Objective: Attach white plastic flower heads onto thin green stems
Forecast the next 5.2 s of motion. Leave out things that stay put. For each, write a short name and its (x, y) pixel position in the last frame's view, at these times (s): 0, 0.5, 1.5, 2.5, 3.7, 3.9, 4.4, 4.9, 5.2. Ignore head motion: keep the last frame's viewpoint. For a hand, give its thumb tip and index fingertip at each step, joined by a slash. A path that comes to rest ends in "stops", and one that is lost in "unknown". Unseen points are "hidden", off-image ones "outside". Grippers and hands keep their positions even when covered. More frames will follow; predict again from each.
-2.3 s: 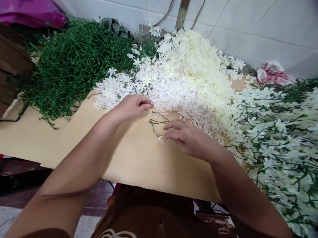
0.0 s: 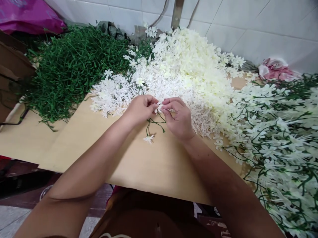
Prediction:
green forked stem with white flower: (148, 128) (148, 128) (149, 137) (156, 124) (153, 121) (154, 120) (156, 120) hidden hidden
white plastic flower head: (160, 107) (159, 108) (171, 108) (166, 107) (162, 111) (162, 112) (163, 110) hidden hidden
left hand: (157, 106)/(158, 108) (157, 108)/(159, 108) (158, 127)/(161, 129) (165, 111)/(161, 111) (164, 111)/(157, 114) (164, 111)/(159, 114) (166, 110)/(163, 114) (150, 101)/(153, 103) (153, 111)/(157, 110)
right hand: (163, 108)/(163, 111) (162, 110)/(162, 113) (169, 105)/(174, 106) (163, 108)/(169, 108) (159, 112)/(167, 112) (157, 112)/(164, 113) (161, 111)/(167, 111) (205, 93)/(200, 96) (163, 113)/(157, 113)

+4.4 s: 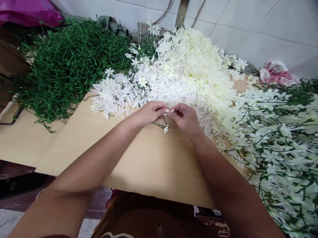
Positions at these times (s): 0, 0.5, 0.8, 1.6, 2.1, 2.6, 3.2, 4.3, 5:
white plastic flower head: hidden hidden hidden hidden hidden (148, 102) (158, 109) (148, 106) (157, 109)
left hand: (170, 113)/(167, 116) (154, 103)/(156, 104) (156, 113)/(160, 111) (139, 94)/(142, 95) (140, 78)/(140, 80) (147, 100)/(147, 103) (158, 108)/(156, 112) (148, 105)/(147, 104) (153, 110)/(154, 107)
right hand: (165, 113)/(171, 113) (214, 98)/(208, 100) (166, 115)/(160, 114) (173, 121)/(169, 118) (181, 120)/(173, 120) (178, 115)/(175, 119) (159, 112)/(162, 112) (171, 115)/(171, 116) (167, 111)/(164, 114)

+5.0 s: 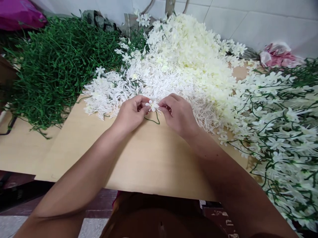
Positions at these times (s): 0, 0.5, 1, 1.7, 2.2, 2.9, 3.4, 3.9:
left hand: (149, 107)/(150, 103) (152, 109)/(154, 105) (158, 111)/(159, 112) (156, 108)/(154, 105) (156, 109)/(155, 106) (155, 111)/(156, 105) (154, 109)/(155, 101) (154, 110)/(157, 103)
right hand: (162, 107)/(160, 109) (160, 108)/(162, 108) (159, 106)/(160, 105) (155, 114)/(158, 110) (162, 108)/(158, 112) (161, 108)/(158, 112) (160, 109)/(158, 112) (160, 111)/(159, 114)

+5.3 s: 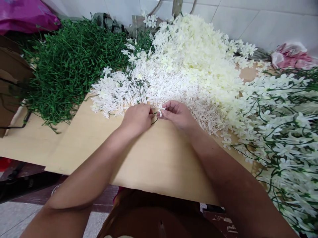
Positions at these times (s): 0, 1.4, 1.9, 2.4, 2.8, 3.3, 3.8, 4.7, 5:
thin green forked stem: (155, 118) (153, 122) (152, 124) (152, 123) (151, 123) (151, 123) (150, 123) (152, 123) (157, 110)
left hand: (152, 115)/(150, 118) (161, 116)/(154, 118) (161, 116)/(155, 118) (160, 116)/(156, 122) (161, 116)/(154, 122) (162, 116)/(154, 123) (163, 118)/(155, 123) (162, 115)/(154, 122) (157, 111)/(157, 112)
right hand: (156, 111)/(162, 109) (159, 116)/(163, 116) (156, 118)/(161, 115) (155, 117)/(163, 115) (157, 117)/(164, 116) (157, 118)/(163, 117) (155, 119)/(163, 118) (156, 118)/(163, 117) (163, 111)/(170, 110)

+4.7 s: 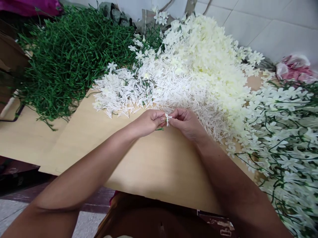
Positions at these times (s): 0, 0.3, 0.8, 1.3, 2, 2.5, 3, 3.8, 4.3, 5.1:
thin green forked stem: (160, 127) (166, 114) (167, 125) (156, 134) (154, 126) stops
white plastic flower head: (168, 119) (175, 113) (177, 125) (166, 141) (169, 131) stops
white plastic flower head: hidden hidden hidden hidden hidden (153, 85) (155, 95) (165, 98) stops
left hand: (170, 119)/(161, 126) (167, 115)/(165, 115) (166, 126)/(163, 131) (163, 126)/(160, 132) (155, 91)/(156, 92) (152, 88)/(149, 85) (152, 94)/(152, 94) (164, 96)/(160, 96) (165, 100)/(161, 101) (166, 103)/(162, 104)
right hand: (164, 122)/(170, 121) (172, 116)/(179, 114) (177, 128)/(182, 126) (157, 99)/(155, 100) (185, 99)/(189, 97) (183, 98)/(184, 102) (175, 101)/(180, 102) (168, 96)/(172, 99) (167, 99)/(170, 101) (163, 101)/(168, 101)

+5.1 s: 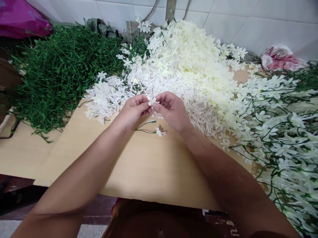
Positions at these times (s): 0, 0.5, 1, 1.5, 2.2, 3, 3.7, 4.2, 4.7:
thin green forked stem: (146, 128) (149, 129) (146, 117) (146, 113) (146, 114) (147, 116) (148, 116) (146, 116) (149, 114)
white plastic flower head: (160, 132) (160, 132) (158, 120) (157, 117) (159, 119) (157, 118) (157, 119) (154, 119) (157, 114)
white plastic flower head: (152, 101) (155, 112) (158, 107) (159, 103) (156, 102) (155, 106) stops
left hand: (155, 104)/(150, 105) (150, 123)/(146, 123) (150, 111)/(149, 109) (151, 102)/(150, 104) (158, 102)/(149, 107) (158, 105)/(149, 109) (154, 109)/(149, 111) (158, 104)/(152, 110) (157, 107)/(152, 110)
right hand: (148, 103)/(156, 102) (155, 112)/(159, 112) (158, 105)/(162, 105) (160, 103)/(163, 103) (155, 102)/(160, 103) (151, 105)/(159, 106) (150, 110)/(158, 110) (152, 107)/(159, 108) (151, 107)/(159, 108)

